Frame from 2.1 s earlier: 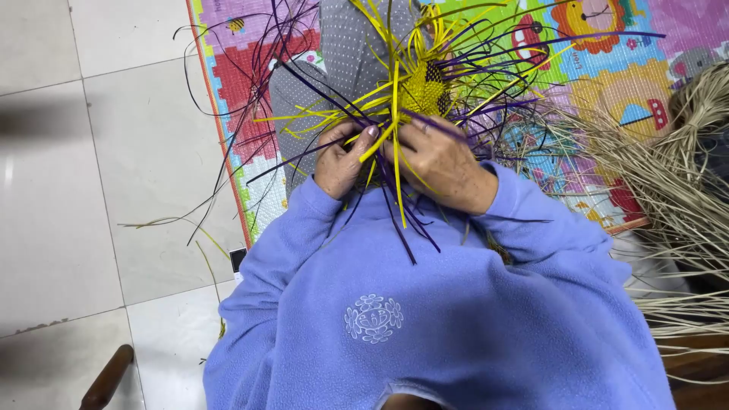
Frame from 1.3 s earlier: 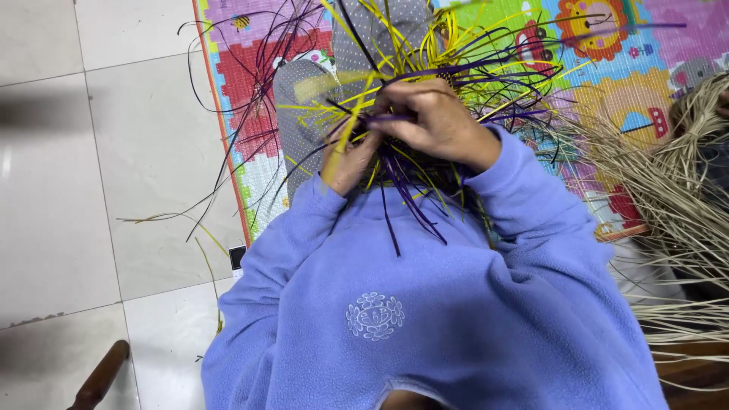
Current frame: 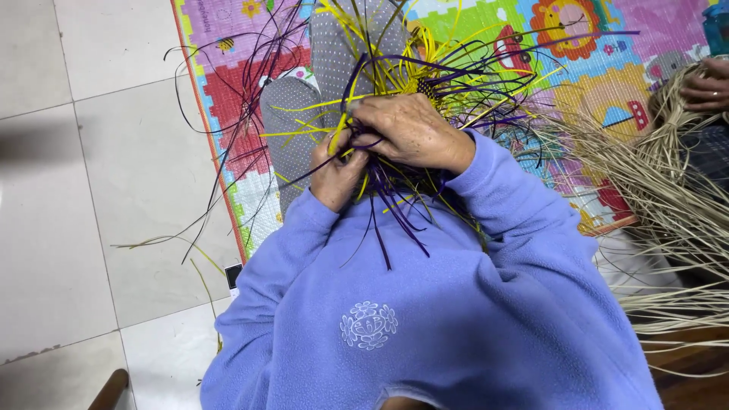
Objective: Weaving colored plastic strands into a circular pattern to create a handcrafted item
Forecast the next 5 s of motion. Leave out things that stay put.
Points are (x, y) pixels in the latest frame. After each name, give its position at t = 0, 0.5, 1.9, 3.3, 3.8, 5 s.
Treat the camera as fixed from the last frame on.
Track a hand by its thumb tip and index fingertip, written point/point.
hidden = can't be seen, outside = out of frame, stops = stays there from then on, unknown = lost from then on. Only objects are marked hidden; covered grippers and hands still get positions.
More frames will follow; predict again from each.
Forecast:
yellow and purple woven piece: (401, 134) (402, 139) (391, 127) (398, 130) (400, 122) (378, 119)
left hand: (366, 151)/(358, 146) (371, 145)/(365, 145) (363, 143)/(358, 148) (369, 139)/(364, 137) (371, 148)/(364, 146) (350, 129)/(347, 129)
right hand: (356, 142)/(360, 129) (366, 130)/(370, 124) (377, 157)/(378, 154) (521, 151)/(505, 174) (383, 144)/(384, 139) (389, 205)/(391, 196)

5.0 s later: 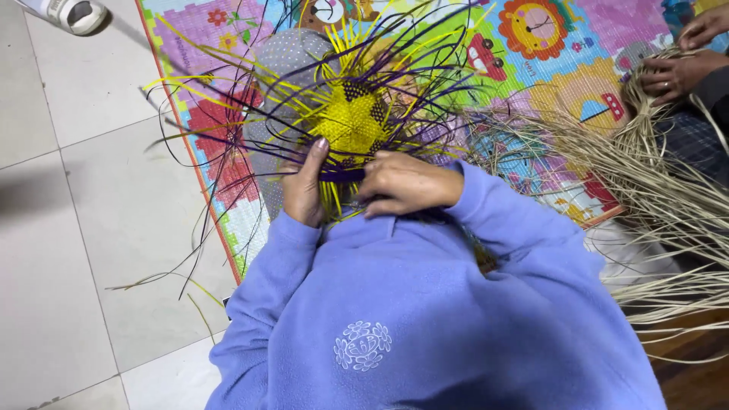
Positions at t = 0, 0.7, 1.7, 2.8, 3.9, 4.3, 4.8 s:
yellow and purple woven piece: (351, 131) (362, 128) (362, 130) (373, 121) (364, 123) (365, 120) (360, 130)
left hand: (324, 142)/(322, 142) (342, 148)/(340, 153) (334, 139)/(330, 137) (153, 155)/(168, 146) (320, 157)/(324, 161) (327, 159)/(324, 162) (261, 179)/(260, 172)
right hand: (366, 214)/(368, 204) (328, 205)/(326, 144) (346, 193)/(333, 142) (342, 183)/(338, 130) (330, 174)/(338, 157) (326, 168)/(338, 156) (333, 193)/(328, 169)

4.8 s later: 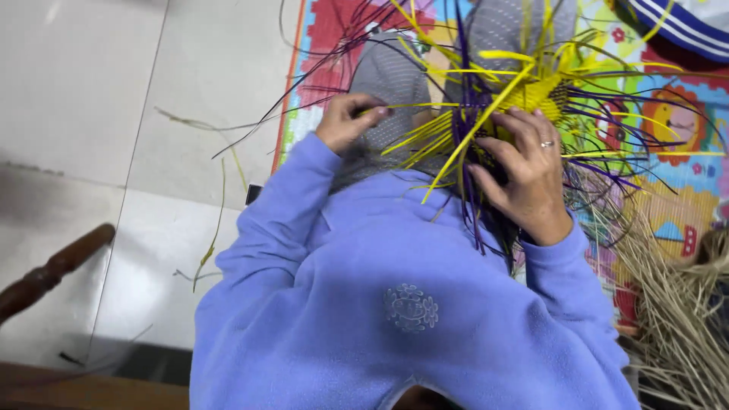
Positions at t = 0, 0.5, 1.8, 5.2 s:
yellow and purple woven piece: (515, 120) (507, 105) stops
left hand: (385, 113)/(385, 106) (302, 163)/(292, 147) (278, 61)/(282, 68) unknown
right hand: (466, 164)/(479, 140) (481, 153)/(491, 135) (545, 159)/(553, 149) (424, 92)/(418, 31)

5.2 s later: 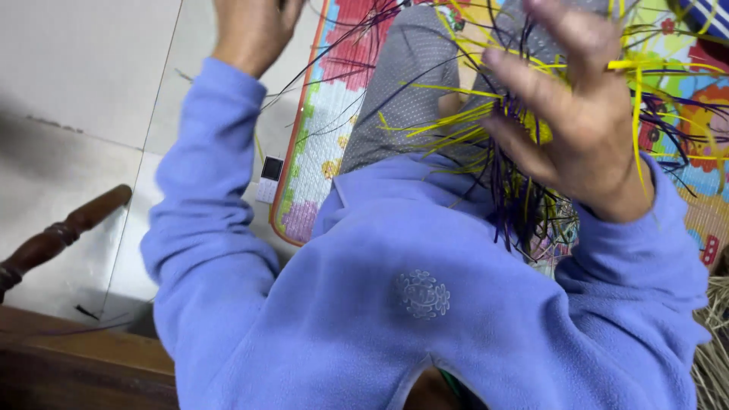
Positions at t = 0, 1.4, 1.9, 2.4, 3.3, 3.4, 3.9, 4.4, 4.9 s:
thin purple strand: hidden (318, 105) (273, 95) (209, 115) (262, 154) stops
long purple strand: hidden hidden hidden hidden (316, 83) (308, 56) (390, 130) (426, 201) (538, 87)
right hand: (482, 112)/(491, 52) (557, 204)/(565, 189) (534, 197)/(539, 183) (523, 189)/(528, 174) (544, 183)/(551, 168) (540, 187)/(546, 170) (437, 176)/(439, 125) (514, 257)/(504, 254) (552, 132)/(573, 123)

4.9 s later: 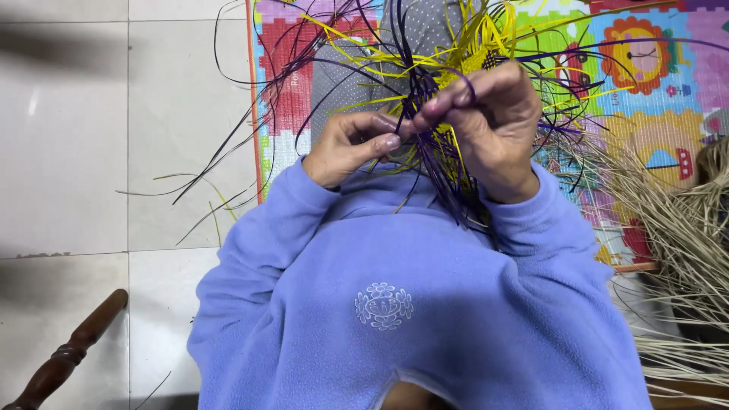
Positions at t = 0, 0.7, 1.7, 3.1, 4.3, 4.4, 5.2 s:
long purple strand: (439, 74) (457, 78) (416, 131) hidden hidden hidden hidden
left hand: (393, 145)/(399, 136) (396, 147)/(395, 144) (384, 157)/(387, 163) (404, 121)/(401, 111) (400, 107)/(401, 106) stops
right hand: (455, 114)/(472, 100) (464, 91)/(467, 89) (457, 51)/(460, 53) (424, 104)/(432, 98) (419, 96)/(428, 88) (419, 98)/(427, 88) (432, 111)/(420, 90)

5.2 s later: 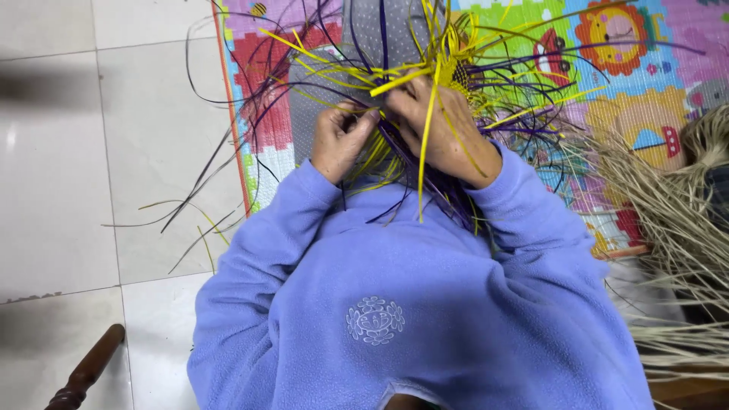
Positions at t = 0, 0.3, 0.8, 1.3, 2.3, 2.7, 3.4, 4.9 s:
right hand: (406, 122)/(392, 104) (398, 136)/(404, 133) (387, 133)/(390, 130) (392, 127)/(393, 126) (397, 142)/(395, 139) (485, 220)/(412, 194) (391, 130)/(392, 128) (389, 124)/(393, 113)

